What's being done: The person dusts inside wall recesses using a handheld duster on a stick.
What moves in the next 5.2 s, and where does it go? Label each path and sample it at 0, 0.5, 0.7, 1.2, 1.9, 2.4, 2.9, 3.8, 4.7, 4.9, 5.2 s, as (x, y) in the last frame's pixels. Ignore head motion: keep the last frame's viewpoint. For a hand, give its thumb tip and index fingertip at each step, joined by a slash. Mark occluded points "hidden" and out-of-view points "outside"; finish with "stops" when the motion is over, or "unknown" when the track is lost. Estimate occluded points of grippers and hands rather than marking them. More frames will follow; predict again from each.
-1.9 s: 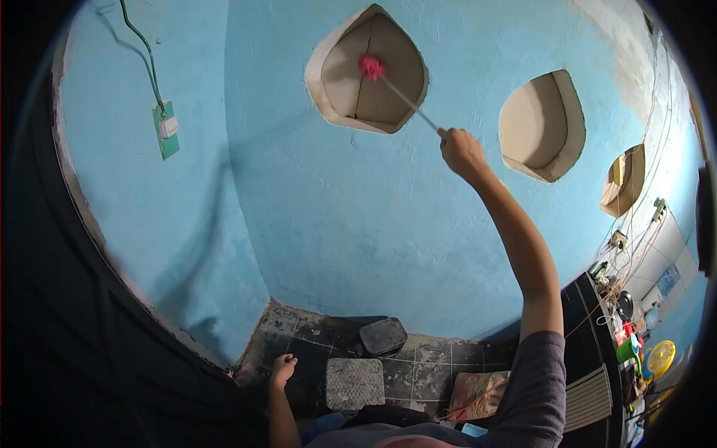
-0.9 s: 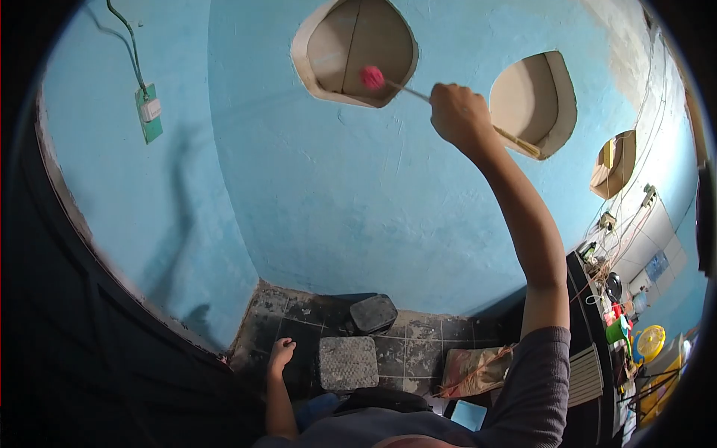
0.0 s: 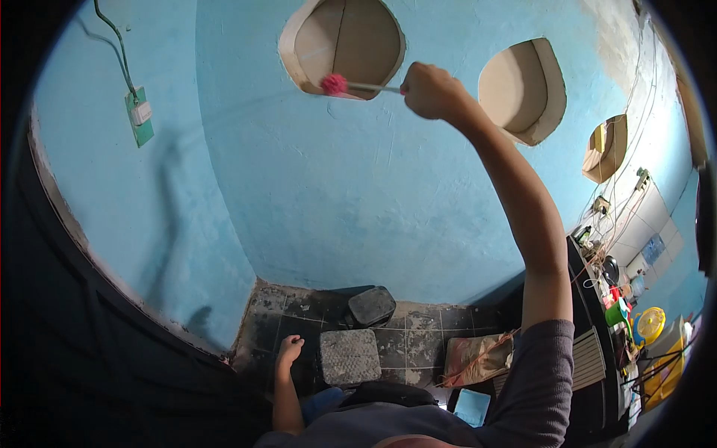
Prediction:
pink duster on a stick: (365, 86) (347, 56) (322, 88) (371, 99) (401, 111) (401, 31) (424, 49) (423, 59) (379, 102) (373, 76) (397, 112)
small yellow paintbrush: hidden hidden hidden (466, 160) (477, 198) (483, 115) (504, 145) (497, 147) hidden hidden hidden
left hand: (302, 340)/(298, 337) (300, 343)/(295, 340) (300, 342)/(296, 338) (297, 336)/(294, 332) (301, 336)/(298, 333) (296, 339)/(293, 336) stops
right hand: (418, 94)/(418, 94) (382, 90)/(387, 90) (357, 116)/(359, 115) (401, 121)/(398, 122) (422, 149)/(418, 148) (427, 79)/(428, 77) (431, 117)/(429, 117) (438, 107)/(440, 110) (403, 136)/(402, 135) (409, 137)/(404, 127) (414, 171)/(414, 158)

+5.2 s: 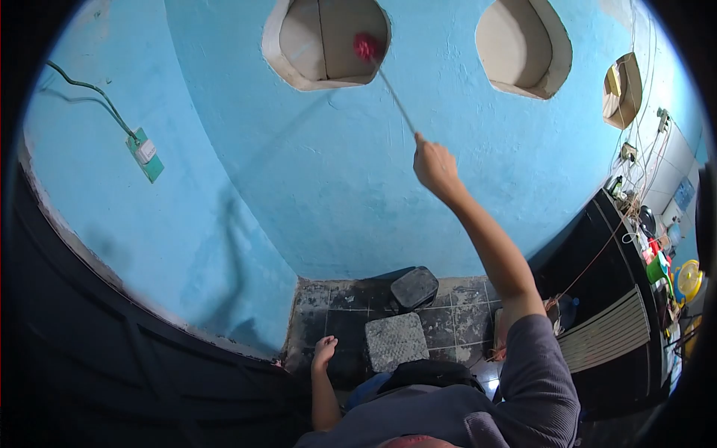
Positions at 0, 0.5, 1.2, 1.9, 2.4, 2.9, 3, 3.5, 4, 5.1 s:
pink duster on a stick: (392, 92) (397, 72) (387, 72) (357, 91) (342, 63) (374, 108) (357, 104) (339, 75) (349, 56) (390, 44)
small yellow paintbrush: hidden (404, 202) (384, 192) (461, 159) (449, 122) (456, 115) (458, 114) (465, 106) (471, 96) (490, 127)
left hand: (336, 339)/(333, 336) (344, 339)/(341, 337) (340, 345)/(336, 343) (345, 347)/(342, 346) (349, 349)/(345, 348) (351, 350)/(348, 348) (353, 347)/(350, 345) (348, 351)/(346, 349) (355, 346)/(352, 343) (363, 345)/(360, 343)
right hand: (423, 149)/(421, 136) (409, 139)/(405, 144) (394, 130)/(387, 134) (405, 122)/(398, 113) (388, 90)/(386, 92) (416, 144)/(413, 141) (403, 140)/(400, 137) (386, 82)/(381, 81) (387, 73)/(386, 74) (425, 87)/(423, 89)

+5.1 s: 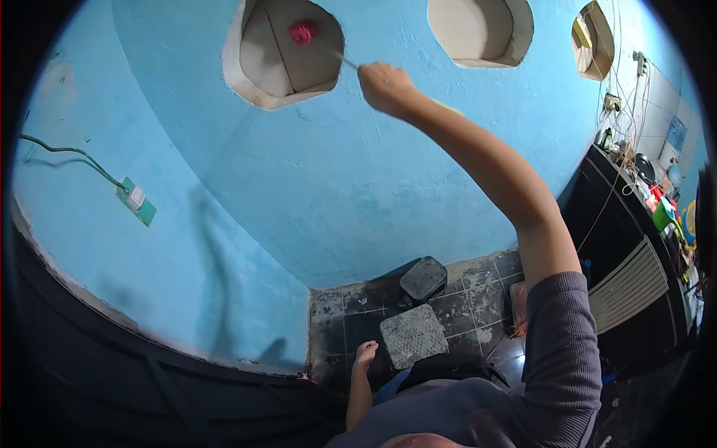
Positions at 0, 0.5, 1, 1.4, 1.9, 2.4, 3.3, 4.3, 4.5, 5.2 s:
pink duster on a stick: (332, 50) (342, 91) (356, 129) (504, 123) (533, 25) (542, 75) (555, 93) (626, 147) (635, 130) (617, 65)
small yellow paintbrush: (450, 109) (456, 129) (498, 214) (519, 273) (571, 151) hidden hidden (631, 245) (638, 221) hidden
left hand: (377, 345)/(375, 344) (376, 346)/(375, 345) (376, 346)/(376, 344) (374, 346)/(374, 346) (398, 348)/(397, 347) (413, 355)/(411, 354) (421, 355)/(420, 353) (447, 358)/(445, 358) (451, 364)/(448, 364) (495, 335)/(492, 332)
right hand: (375, 84)/(374, 86) (370, 115)/(368, 115) (422, 170)/(414, 161) (527, 217)/(527, 201) (562, 89)/(559, 78) (580, 99)/(580, 100) (590, 127)/(589, 130) (637, 198)/(633, 188) (644, 175)/(640, 171) (632, 99)/(629, 96)

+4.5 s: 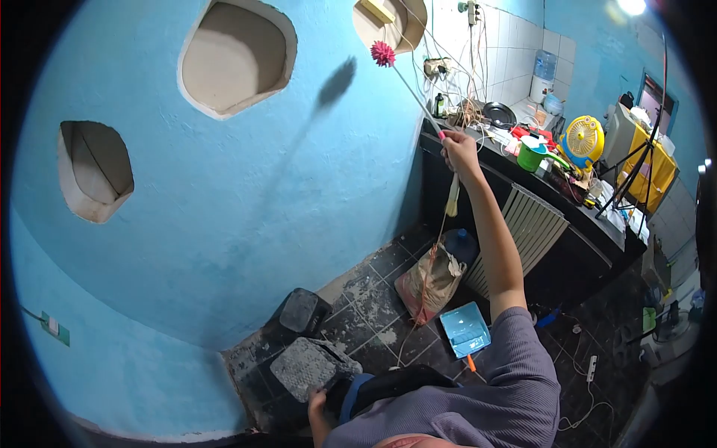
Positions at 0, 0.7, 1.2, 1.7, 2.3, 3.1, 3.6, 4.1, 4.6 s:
pink duster on a stick: (412, 93) (398, 27) (421, 42) (434, 51) (441, 21) (437, 3) (424, 14) (462, 52) (449, 0)
small yellow paintbrush: (453, 196) hidden hidden hidden hidden hidden hidden hidden (464, 60)
left hand: (325, 390)/(325, 390) (366, 348)/(364, 346) (390, 342)/(387, 342) (391, 337)/(389, 337) (389, 330)/(387, 332) unknown
right hand: (444, 139)/(438, 136) (426, 55)/(423, 53) (453, 63)/(451, 64) (466, 66)/(462, 66) (463, 44)/(461, 44) (452, 25)/(449, 25) (443, 34)/(440, 35) (482, 70)/(478, 70) (460, 21)/(457, 22)

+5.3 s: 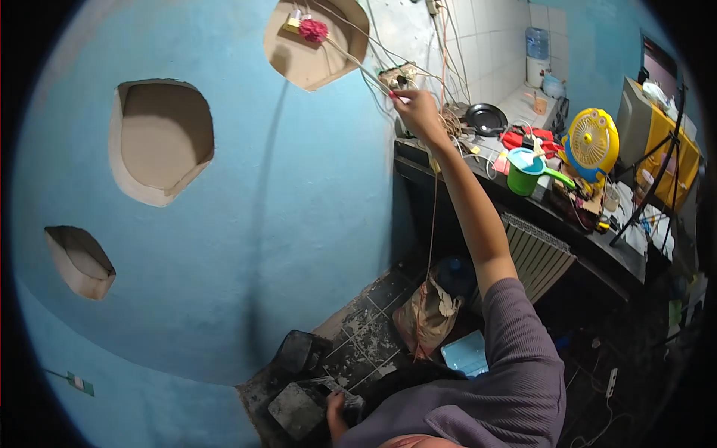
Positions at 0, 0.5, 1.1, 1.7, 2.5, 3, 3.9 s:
pink duster on a stick: (353, 60) (318, 11) (302, 43) (358, 89) (390, 238) (423, 293) (479, 317)
small yellow paintbrush: (434, 160) (347, 87) (337, 143) (427, 164) (472, 310) (488, 324) hidden
left hand: (343, 392)/(343, 391) (348, 398)/(349, 398) (348, 397)/(349, 397) (345, 394)/(346, 394) (342, 380)/(340, 378) (343, 356)/(339, 351) (363, 364)/(362, 359)
right hand: (395, 97)/(394, 94) (336, 35)/(336, 38) (327, 78)/(325, 77) (388, 114)/(388, 114) (448, 268)/(441, 261) (464, 293)/(460, 299) (495, 299)/(497, 303)

